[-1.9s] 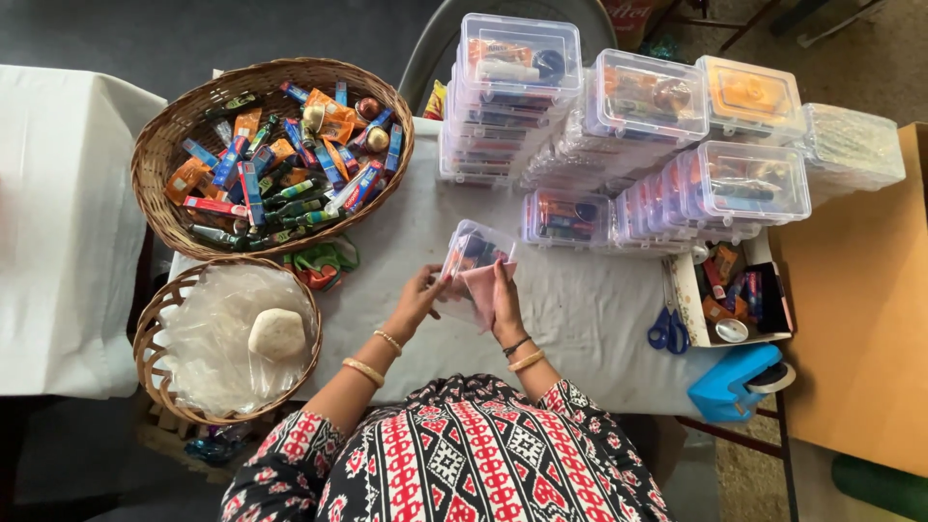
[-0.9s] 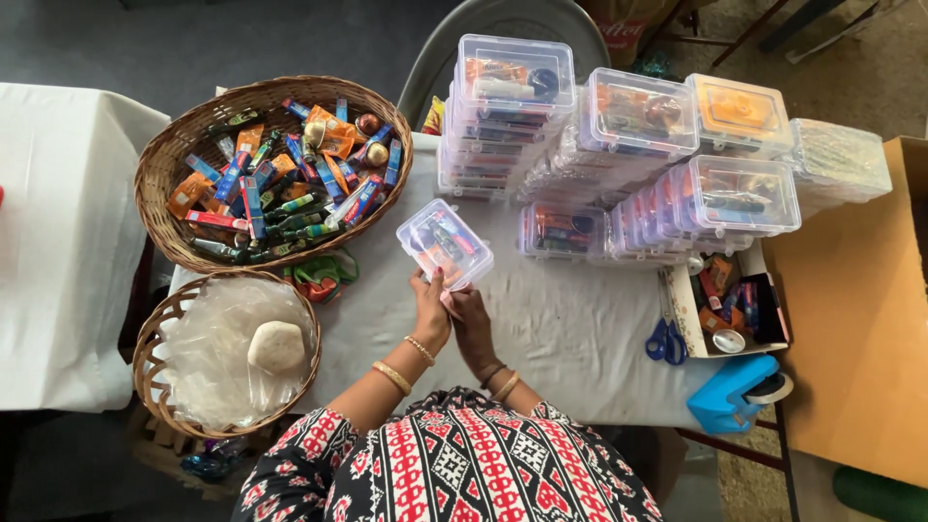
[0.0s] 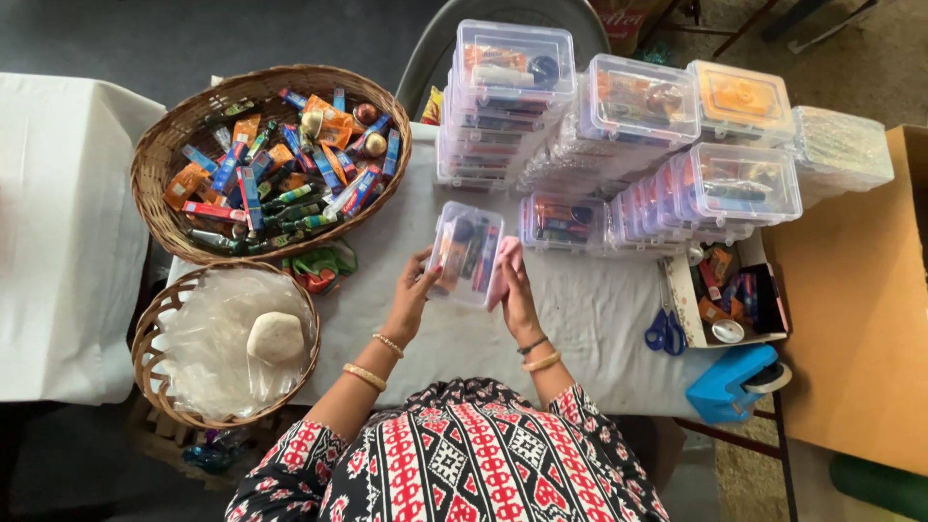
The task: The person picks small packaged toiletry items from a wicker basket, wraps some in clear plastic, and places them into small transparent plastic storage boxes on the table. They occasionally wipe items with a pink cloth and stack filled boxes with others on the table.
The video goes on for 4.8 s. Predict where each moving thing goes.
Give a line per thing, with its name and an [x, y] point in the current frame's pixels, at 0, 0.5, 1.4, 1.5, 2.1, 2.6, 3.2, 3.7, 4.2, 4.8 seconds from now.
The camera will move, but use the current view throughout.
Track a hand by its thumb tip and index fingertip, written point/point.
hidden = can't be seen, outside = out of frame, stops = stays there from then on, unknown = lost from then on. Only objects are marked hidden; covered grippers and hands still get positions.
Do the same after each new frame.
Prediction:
clear plastic box filled with toiletries: [465, 254] [469, 247] [479, 242] [478, 240] [475, 253] [479, 252] [480, 251] [482, 250] [485, 250] [481, 263]
left hand: [437, 267]/[435, 249] [451, 267]/[438, 235] [479, 290]/[470, 265] [476, 288]/[466, 259] [478, 302]/[475, 267] [467, 298]/[476, 268] [471, 294]/[480, 281] [454, 277]/[453, 275] [469, 308]/[475, 278] [456, 278]/[428, 243]
right hand: [509, 257]/[501, 249] [497, 267]/[500, 248] [502, 267]/[514, 239] [499, 269]/[511, 239] [506, 266]/[504, 245] [509, 267]/[506, 248] [509, 266]/[507, 245] [513, 265]/[513, 243] [514, 265]/[517, 240] [519, 270]/[507, 247]

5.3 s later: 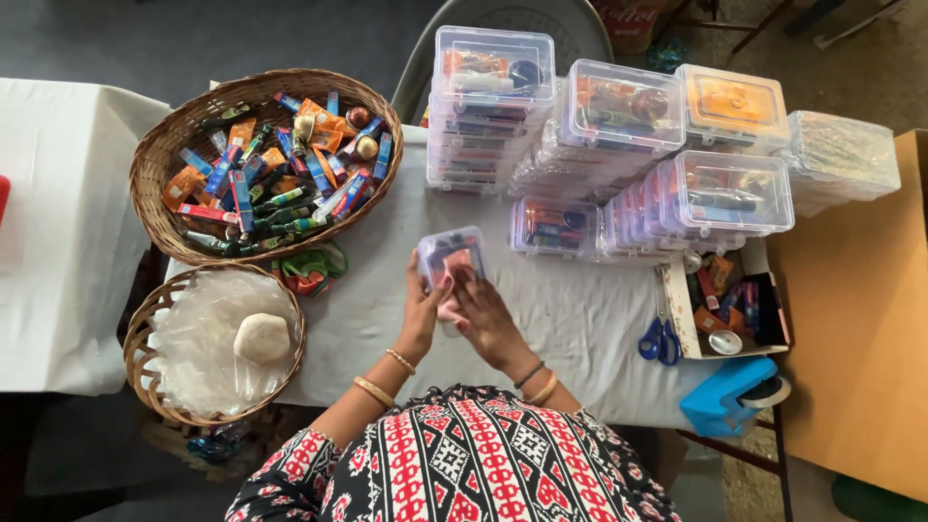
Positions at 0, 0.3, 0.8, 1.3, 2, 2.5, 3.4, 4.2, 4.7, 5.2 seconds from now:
clear plastic box filled with toiletries: [452, 267] [444, 282] [433, 280] [455, 294] [459, 332] [482, 316] [448, 319] [483, 277] [552, 224] [555, 219]
pink cloth: [457, 278] [455, 246] [489, 294] [455, 351] [496, 311] [529, 320] [537, 217] [565, 295] [571, 302] [572, 301]
left hand: [446, 282]/[416, 250] [441, 281]/[419, 252] [405, 272]/[399, 247] [429, 276]/[436, 271] [449, 311]/[448, 295] [452, 330]/[444, 311] [416, 336]/[408, 314] [450, 292]/[442, 267] [529, 230]/[512, 206] [526, 227]/[514, 200]
right hand: [453, 319]/[453, 274] [445, 279]/[449, 244] [493, 312]/[492, 310] [483, 289]/[451, 283] [487, 312]/[483, 295] [526, 305]/[526, 302] [509, 236]/[522, 206] [561, 312]/[555, 292] [551, 327]/[553, 303] [553, 327]/[555, 303]

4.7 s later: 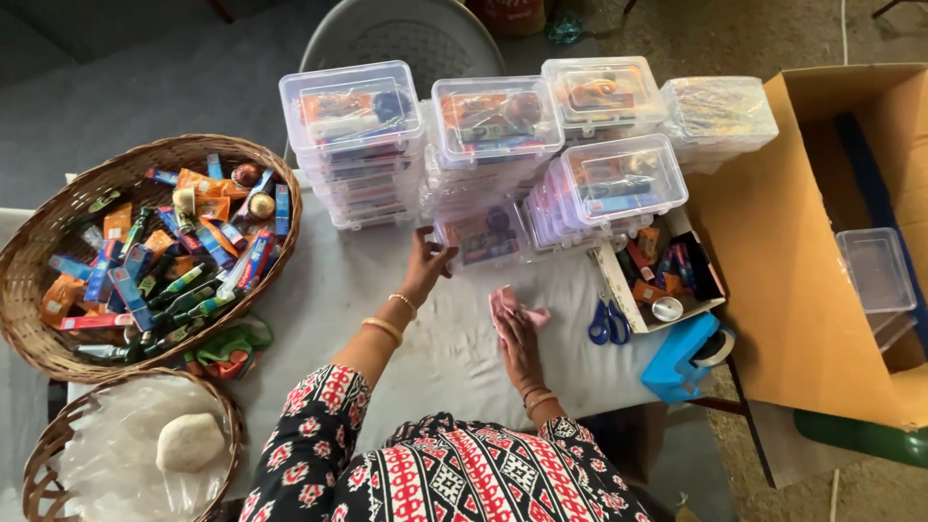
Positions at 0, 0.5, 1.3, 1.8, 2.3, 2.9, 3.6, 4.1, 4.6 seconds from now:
pink cloth: [515, 309] [516, 307] [513, 312] [456, 366] [461, 364] [461, 367] [328, 388] [388, 407] [355, 383]
small blue and red toothpaste carton: [130, 297] [130, 297] [130, 297] [130, 297] [126, 292] [114, 293] [263, 359] [367, 405] [376, 399]
left hand: [456, 249]/[434, 227] [454, 244]/[436, 220] [365, 440]/[375, 405] [307, 390]/[308, 382] [172, 309]/[151, 297] [139, 318]/[117, 287] [367, 387]/[364, 378] [374, 397]/[365, 386] [369, 381]/[367, 376]
right hand: [501, 338]/[497, 314] [503, 338]/[499, 313] [502, 340]/[495, 315] [447, 376]/[452, 366] [453, 379]/[457, 366] [451, 381]/[455, 368] [334, 420]/[319, 375] [391, 411]/[385, 392] [353, 416]/[353, 382]

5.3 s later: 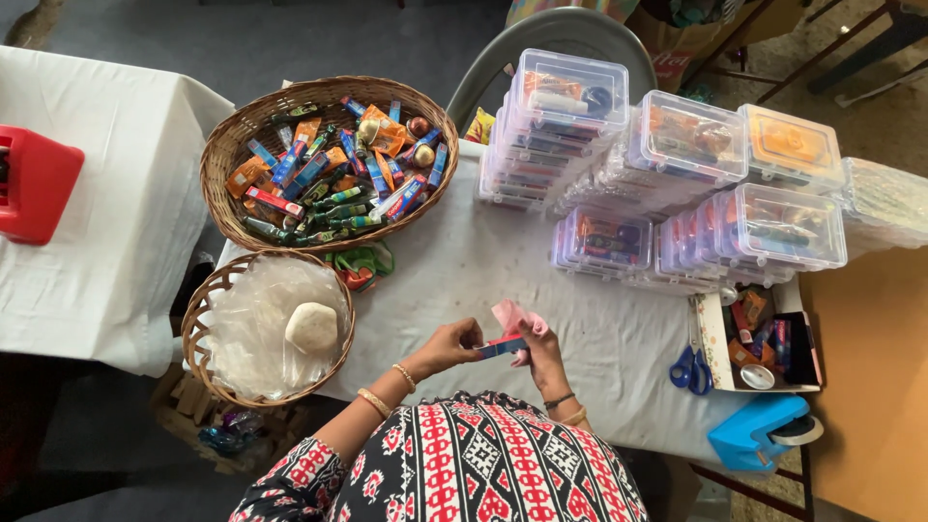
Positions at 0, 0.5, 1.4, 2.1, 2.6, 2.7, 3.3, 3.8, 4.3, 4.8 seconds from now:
pink cloth: [518, 320] [535, 284] [523, 281] [545, 340] [568, 360] [572, 364] [567, 376] [573, 359] [477, 337] [503, 382]
small blue and red toothpaste carton: [502, 347] [505, 293] [509, 302] [526, 333] [545, 329] stops
small orange sachet: [384, 171] [384, 171] [384, 171] [384, 171] [384, 171] [384, 171] [386, 171] [411, 241] [453, 298] [494, 355]
left hand: [481, 355]/[477, 343] [486, 319]/[491, 296] [483, 315]/[500, 307] [473, 336]/[476, 324] [427, 277]/[428, 268] [417, 263]/[418, 256] [403, 201]/[396, 176] [394, 254]/[394, 247] [478, 345]/[477, 340] [483, 346]/[480, 345]
right hand: [518, 324]/[513, 322] [526, 308]/[524, 297] [516, 289]/[524, 267] [550, 329]/[547, 321] [577, 335]/[579, 338] [586, 344]/[583, 348] [574, 364]/[574, 367] [589, 350]/[579, 350] [464, 368]/[468, 324] [498, 363]/[496, 363]

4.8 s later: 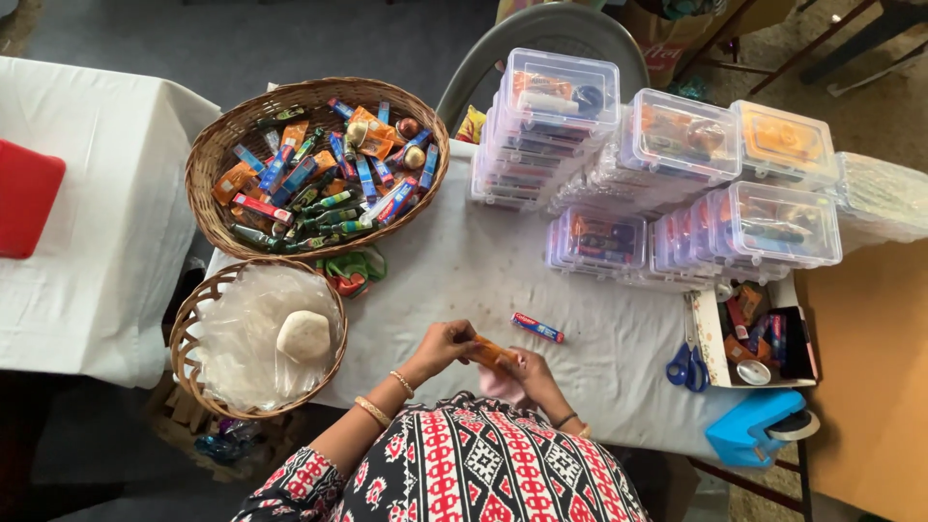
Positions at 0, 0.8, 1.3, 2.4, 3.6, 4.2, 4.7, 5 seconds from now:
pink cloth: [500, 380] [501, 351] [482, 360] [515, 359] [556, 362] [551, 362] [550, 360] [553, 355]
small orange sachet: [490, 352] [505, 314] [480, 314] [486, 351] [484, 288] stops
left hand: [479, 344]/[476, 343] [477, 320]/[473, 302] [469, 306]/[470, 304] [480, 351]/[477, 340] [360, 246]/[355, 233] [318, 205]/[306, 191] [323, 213]/[301, 192] [319, 206]/[292, 192]
right hand: [495, 360]/[492, 360] [506, 314]/[502, 303] [480, 336]/[475, 324] [504, 339]/[510, 338] [552, 378]/[567, 359] [557, 358]/[571, 341] [567, 349]/[575, 334] [567, 352]/[571, 339]

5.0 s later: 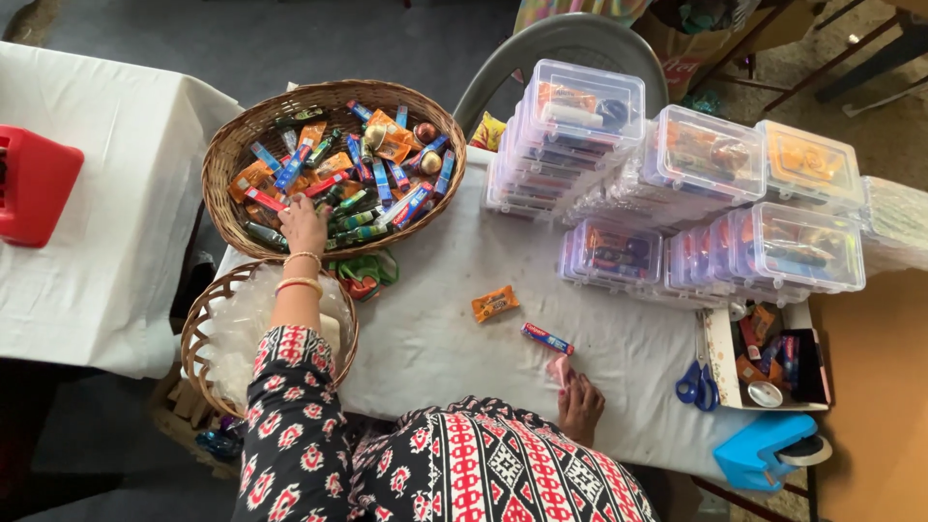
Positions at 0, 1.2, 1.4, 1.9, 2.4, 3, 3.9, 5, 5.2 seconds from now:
pink cloth: [560, 371] [496, 325] [522, 317] [486, 309] [492, 370] [573, 364] stops
small dark green bottle: hidden [490, 337] [478, 323] [470, 312] [484, 325] [516, 325] [509, 331] stops
left hand: [330, 212]/[304, 197] [488, 348]/[487, 344] [477, 329]/[480, 318] [481, 329]/[477, 313] [488, 337]/[485, 317] [513, 333]/[515, 321] [383, 238]/[379, 226] [379, 218]/[373, 202] [395, 199]/[390, 188]
right hand: [574, 368]/[579, 356] [503, 311]/[497, 329] [544, 311]/[520, 307] [483, 336]/[487, 309] [496, 346]/[481, 357] [578, 374]/[580, 375] stops

